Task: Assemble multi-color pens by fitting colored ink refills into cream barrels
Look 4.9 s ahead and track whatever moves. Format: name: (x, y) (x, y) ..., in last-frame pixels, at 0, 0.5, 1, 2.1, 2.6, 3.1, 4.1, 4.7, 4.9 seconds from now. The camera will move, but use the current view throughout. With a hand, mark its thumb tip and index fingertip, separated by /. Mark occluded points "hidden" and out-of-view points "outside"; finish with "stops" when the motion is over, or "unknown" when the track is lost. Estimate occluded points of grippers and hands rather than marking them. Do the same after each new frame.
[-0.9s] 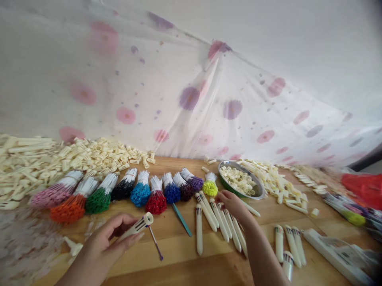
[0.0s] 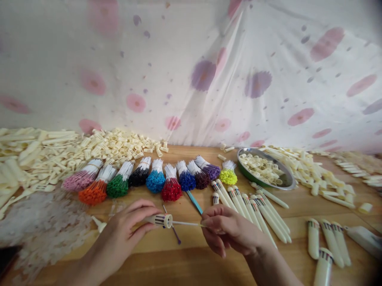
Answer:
cream slotted pen barrel: (156, 220) (160, 227) (165, 233) (153, 215) (153, 217) (155, 219) (160, 227) stops
yellow-tipped ink refill: (189, 224) (184, 232) (180, 237) (166, 207) (168, 210) (169, 213) hidden hidden hidden
blue tweezers: (195, 203) (195, 203) (195, 203) (194, 199) (188, 212) (187, 213) (185, 223) (184, 224) (183, 226)
left hand: (154, 221)/(163, 213) (154, 226)/(167, 220) (157, 232)/(172, 229) (153, 219)/(160, 210) (154, 220)/(160, 212) (155, 222)/(162, 215) (158, 230)/(171, 220) stops
right hand: (204, 224)/(220, 237) (195, 231)/(206, 240) (183, 232)/(193, 252) (198, 202)/(190, 197) (189, 214)/(185, 215) (188, 215)/(184, 217) (187, 221)/(184, 227) (187, 223)/(183, 228) (189, 226)/(184, 230)

